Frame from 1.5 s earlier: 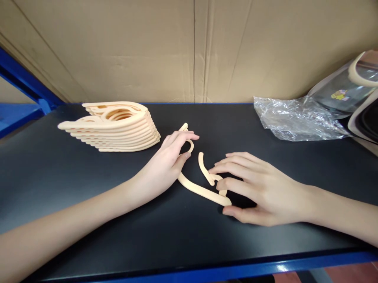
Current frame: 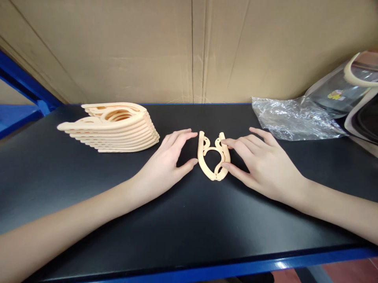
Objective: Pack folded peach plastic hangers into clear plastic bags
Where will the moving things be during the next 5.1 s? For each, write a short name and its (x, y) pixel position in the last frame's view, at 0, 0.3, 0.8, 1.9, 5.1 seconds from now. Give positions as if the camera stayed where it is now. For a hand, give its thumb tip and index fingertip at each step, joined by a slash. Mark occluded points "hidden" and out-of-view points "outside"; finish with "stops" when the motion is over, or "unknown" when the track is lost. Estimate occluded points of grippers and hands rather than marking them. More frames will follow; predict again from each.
peach folding plastic hanger: (213, 156) (213, 156) (215, 160) (211, 163) hidden
left hand: (196, 159)/(198, 136) (197, 161)/(202, 141) (197, 158)/(199, 145) (207, 184)/(213, 144) unknown
right hand: (226, 162)/(224, 146) (221, 168)/(221, 146) (220, 176)/(218, 149) (225, 166)/(225, 142) (232, 141)/(225, 153)

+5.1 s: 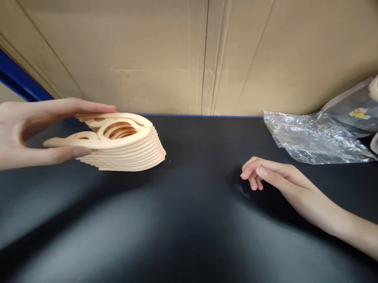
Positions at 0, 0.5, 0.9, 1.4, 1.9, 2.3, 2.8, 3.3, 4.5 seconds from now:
clear plastic bag: (314, 140) (314, 140) (314, 140) (314, 140) (332, 138) (329, 140) (281, 179) (266, 169) (252, 191)
right hand: (254, 169)/(244, 182) (254, 169)/(244, 182) (255, 170)/(246, 172) (287, 154)/(293, 142) (284, 148)/(290, 148) (319, 140)/(313, 146) (268, 222)/(246, 213) (264, 209)/(281, 217) (279, 173)/(257, 166)

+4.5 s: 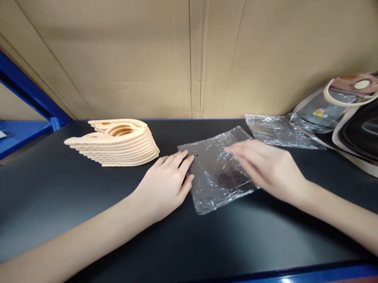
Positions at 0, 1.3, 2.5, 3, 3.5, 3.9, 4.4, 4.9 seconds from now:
peach folding plastic hanger: (110, 130) (110, 130) (110, 130) (108, 131) (159, 138) (222, 174) (251, 145) (235, 156)
clear plastic bag: (220, 170) (219, 177) (210, 180) (207, 178) (203, 179) (203, 179) (203, 179) (209, 180)
left hand: (191, 173)/(192, 157) (198, 168)/(191, 147) unknown
right hand: (242, 158)/(228, 154) (229, 209)/(208, 167) (236, 186)/(214, 170) (239, 167)/(236, 172) (253, 153)/(246, 133) (228, 203)/(219, 153) (255, 157)/(246, 126) (240, 172)/(231, 140)

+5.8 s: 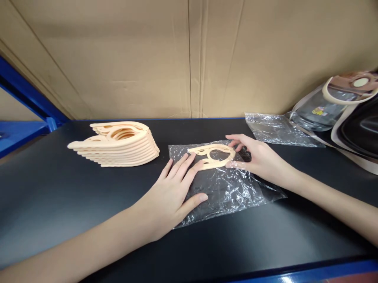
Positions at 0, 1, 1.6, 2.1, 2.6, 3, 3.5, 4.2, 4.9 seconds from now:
peach folding plastic hanger: (210, 156) (196, 160) stops
peach folding plastic hanger: (111, 134) (111, 134) (111, 134) (111, 134) (111, 134) (144, 118) (216, 186) (263, 157) (238, 181)
left hand: (207, 195)/(204, 163) (205, 192)/(201, 160) (206, 191)/(198, 160) (151, 137)/(141, 91) (113, 139)/(116, 118) (155, 144)/(139, 109) (218, 203)/(210, 166) (175, 218)/(183, 160) (181, 218)/(181, 159)
right hand: (227, 163)/(225, 139) (226, 162)/(220, 147) (226, 168)/(217, 149) (239, 162)/(223, 154) (255, 149)/(238, 151) (250, 150)/(238, 142) (224, 215)/(215, 167) (268, 166)/(251, 136) (255, 191)/(233, 150)

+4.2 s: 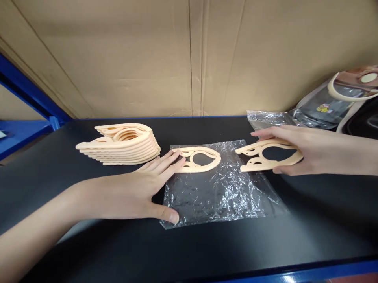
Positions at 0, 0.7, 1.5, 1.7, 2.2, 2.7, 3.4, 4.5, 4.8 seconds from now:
peach folding plastic hanger: (266, 155) (240, 179) (210, 191) (202, 192) (198, 193) stops
left hand: (176, 216)/(185, 158) (182, 216)/(183, 158) (187, 218)/(188, 157) (184, 217)/(187, 156) (190, 218)/(189, 155) (181, 175)/(187, 119) (182, 205)/(198, 160) (119, 144)/(122, 125) (119, 139)/(121, 117)
right hand: (271, 165)/(254, 134) (258, 189)/(235, 148) (235, 200)/(217, 162) (239, 198)/(216, 164) (232, 199)/(215, 166) (235, 183)/(221, 152) (224, 184)/(222, 148) (241, 153)/(238, 127) (244, 149)/(245, 121)

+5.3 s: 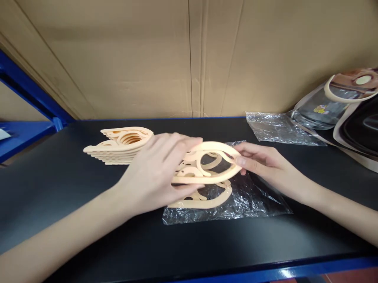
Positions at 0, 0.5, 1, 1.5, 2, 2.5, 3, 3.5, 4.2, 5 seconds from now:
peach folding plastic hanger: (199, 194) (199, 194) (199, 194) (199, 194) (199, 194) (199, 194) (199, 194) (199, 194) (202, 188) (209, 196)
peach folding plastic hanger: (204, 163) (208, 165) (208, 166) (208, 164) (219, 175) (219, 174) (270, 153) (250, 158) (229, 159) (206, 161)
clear plastic bag: (220, 186) (220, 186) (220, 186) (220, 186) (220, 186) (220, 186) (220, 186) (219, 182) (222, 181) (228, 188)
left hand: (199, 176)/(198, 142) (204, 188)/(204, 143) (204, 191)/(203, 141) (196, 177)/(200, 143) (213, 195)/(208, 152) (214, 192)/(212, 152) (190, 193)/(186, 148) (190, 194)/(189, 155) (193, 178)/(190, 151) (185, 156)/(192, 149)
right hand: (233, 162)/(229, 160) (232, 162)/(231, 173) (232, 165)/(229, 173) (231, 167)/(227, 172) (224, 195)/(217, 157) (227, 191)/(215, 159) (275, 161)/(257, 128) (256, 176)/(237, 137) unknown

